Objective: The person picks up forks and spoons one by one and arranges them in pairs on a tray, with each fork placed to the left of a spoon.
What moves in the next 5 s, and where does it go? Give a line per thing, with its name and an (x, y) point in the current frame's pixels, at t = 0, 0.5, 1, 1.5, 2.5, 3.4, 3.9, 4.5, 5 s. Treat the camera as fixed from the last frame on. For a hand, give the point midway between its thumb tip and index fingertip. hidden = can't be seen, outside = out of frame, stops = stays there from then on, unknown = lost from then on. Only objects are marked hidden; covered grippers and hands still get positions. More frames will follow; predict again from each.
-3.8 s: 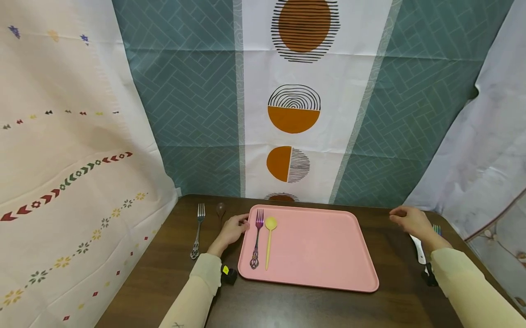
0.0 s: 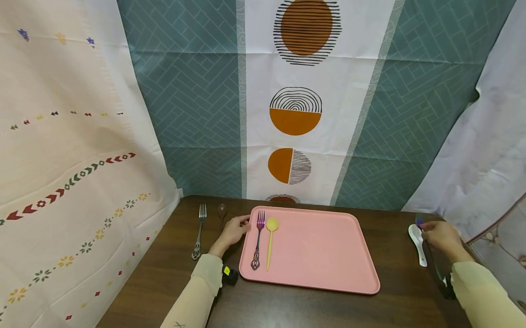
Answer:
iridescent fork with plain green handle: hidden (415, 246) (391, 243) (377, 238) (350, 238) (322, 235) (307, 238) (298, 241) (290, 242)

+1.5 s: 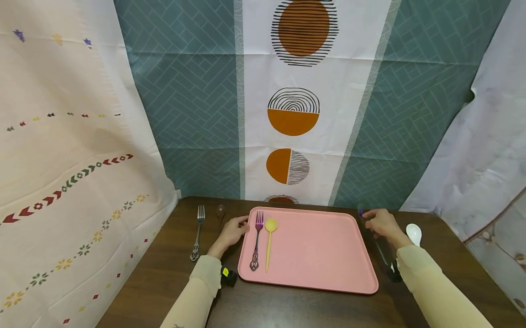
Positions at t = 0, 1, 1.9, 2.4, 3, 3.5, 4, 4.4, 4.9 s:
iridescent fork with plain green handle: (375, 238) (348, 237) (321, 235) (306, 238) (296, 241) (289, 243) stops
right hand: (365, 223) (337, 219) (312, 225) (296, 228) (289, 232) (288, 234) (286, 235) (286, 235) (286, 230)

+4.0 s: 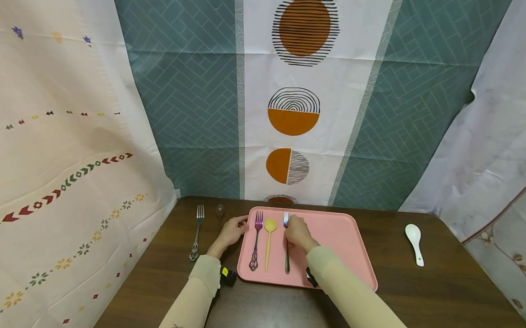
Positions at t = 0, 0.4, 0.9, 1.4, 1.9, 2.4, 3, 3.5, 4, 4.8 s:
right hand: (286, 234) (285, 234) (286, 229) (302, 221) (320, 220) (342, 222) (367, 226) (385, 232) (408, 235) (416, 245)

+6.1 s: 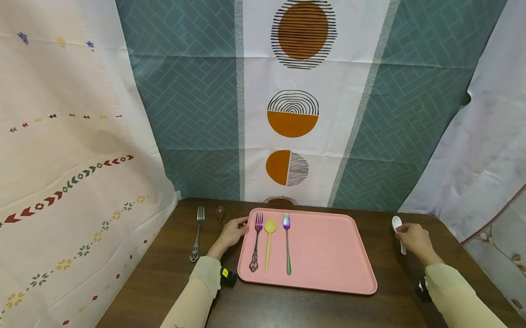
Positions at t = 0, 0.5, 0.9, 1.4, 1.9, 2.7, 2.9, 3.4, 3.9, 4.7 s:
white ceramic soup spoon: (399, 233) (381, 227) (370, 224) (354, 223) (333, 224) (311, 238) (308, 239) (304, 244) (298, 246) (299, 247)
right hand: (397, 233) (379, 226) (367, 224) (351, 223) (330, 225) (307, 240) (306, 240) (300, 246) (297, 252) (294, 251)

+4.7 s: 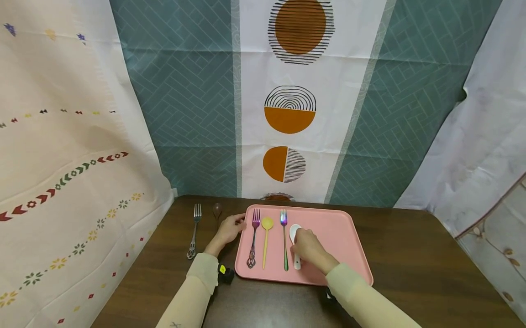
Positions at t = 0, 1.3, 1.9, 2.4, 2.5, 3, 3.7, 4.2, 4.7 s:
right hand: (291, 248) (300, 235) (318, 227) (336, 222) (339, 222) (351, 223) (354, 228) (355, 234) (354, 233)

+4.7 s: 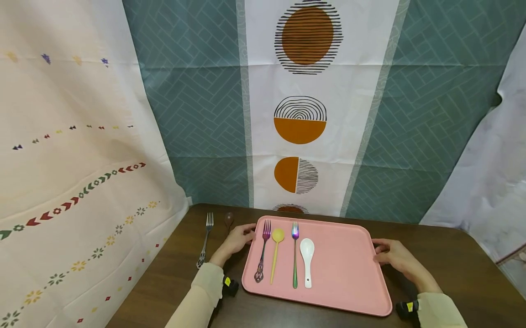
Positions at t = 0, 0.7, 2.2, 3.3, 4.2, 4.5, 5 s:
ornate silver fork: (206, 240) hidden (207, 240) (219, 234) (249, 231) (260, 230) (282, 235)
left hand: (252, 229) (224, 216) (205, 235) (218, 224) (251, 220) (261, 219) (284, 224)

